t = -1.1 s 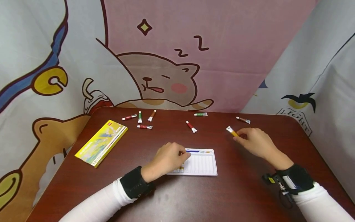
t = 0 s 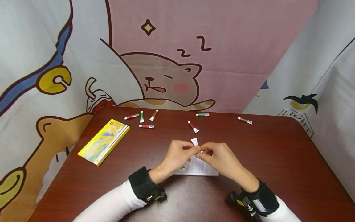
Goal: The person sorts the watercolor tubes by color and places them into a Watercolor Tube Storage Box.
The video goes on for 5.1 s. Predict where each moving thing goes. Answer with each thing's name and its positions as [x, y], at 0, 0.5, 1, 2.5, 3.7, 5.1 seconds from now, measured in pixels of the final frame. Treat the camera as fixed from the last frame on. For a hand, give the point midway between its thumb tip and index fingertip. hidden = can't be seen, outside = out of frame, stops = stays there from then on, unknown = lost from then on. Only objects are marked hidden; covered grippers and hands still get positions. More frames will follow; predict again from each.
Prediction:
yellow watercolor tube: [197, 147] [188, 156] [187, 162] stops
left hand: [199, 152] [182, 159] [182, 165] [184, 169] [181, 162] [153, 134]
right hand: [198, 156] [216, 159] [216, 166] stops

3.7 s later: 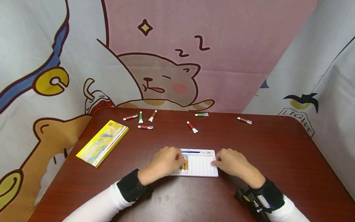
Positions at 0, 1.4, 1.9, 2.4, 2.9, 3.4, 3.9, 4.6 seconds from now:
red watercolor tube: [145, 127] [150, 129] [180, 150] [189, 164] stops
left hand: [180, 163] [152, 135] [180, 149] [187, 163] [187, 164] [187, 170] stops

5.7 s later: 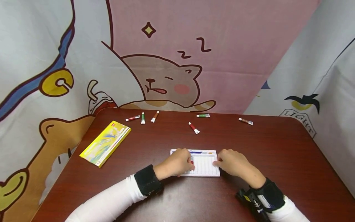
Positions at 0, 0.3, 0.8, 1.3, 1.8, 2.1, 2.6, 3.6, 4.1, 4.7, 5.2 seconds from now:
red watercolor tube: [133, 118] [133, 118] [133, 118] [134, 117] [136, 119] [136, 118] [173, 136] [195, 153] [199, 158] [196, 164] [196, 164]
left hand: [190, 170] [188, 169] [156, 123] [132, 116] [133, 121] [135, 122] [171, 137] [197, 158] [175, 159] [167, 165] [166, 165]
right hand: [217, 169] [217, 168] [217, 169] [217, 168] [216, 168] [217, 168] [207, 156] [193, 159] [197, 163] [195, 169] [196, 169]

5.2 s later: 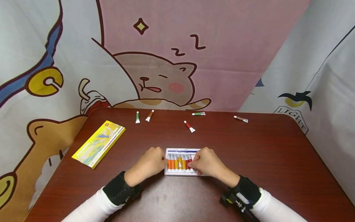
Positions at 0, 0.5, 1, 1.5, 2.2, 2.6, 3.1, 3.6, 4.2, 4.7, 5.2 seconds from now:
red watercolor tube: [189, 126] [189, 126] [189, 126] [189, 126] [189, 126] [187, 127] [199, 127] [196, 154] [194, 164] stops
right hand: [191, 168] [192, 168] [192, 169] [192, 169] [193, 132] [189, 132] [199, 131] [196, 156] [192, 166] [197, 170] [197, 171]

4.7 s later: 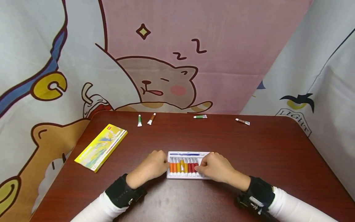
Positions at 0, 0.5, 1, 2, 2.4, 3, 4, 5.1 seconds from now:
green watercolor tube: [140, 120] [140, 120] [140, 120] [140, 120] [140, 120] hidden [142, 114] [190, 153]
left hand: [164, 168] [164, 168] [164, 169] [164, 168] [166, 167] [139, 121] [139, 116] [189, 155]
right hand: [199, 173] [199, 174] [199, 174] [199, 173] [199, 174] [199, 173] [199, 167] [189, 157]

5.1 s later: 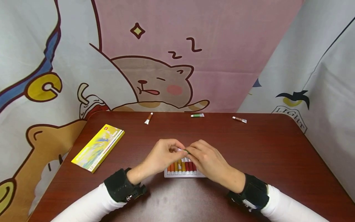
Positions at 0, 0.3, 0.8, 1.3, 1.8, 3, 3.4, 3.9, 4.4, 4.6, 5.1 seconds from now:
green watercolor tube: [186, 152] [194, 149] [198, 161] [198, 164] [198, 164] [198, 165] [198, 165] [198, 165] [198, 165] [198, 165] hidden
green watercolor tube: [197, 115] [197, 115] [197, 115] [197, 115] [197, 115] [196, 115] [198, 120] [202, 126] [201, 147] [200, 161] hidden
left hand: [185, 154] [173, 154] [162, 167] [162, 168] stops
right hand: [186, 156] [193, 156] [197, 165] [198, 170] [197, 169] [197, 121] [198, 121] [201, 127] [202, 151] [201, 162] [198, 174]

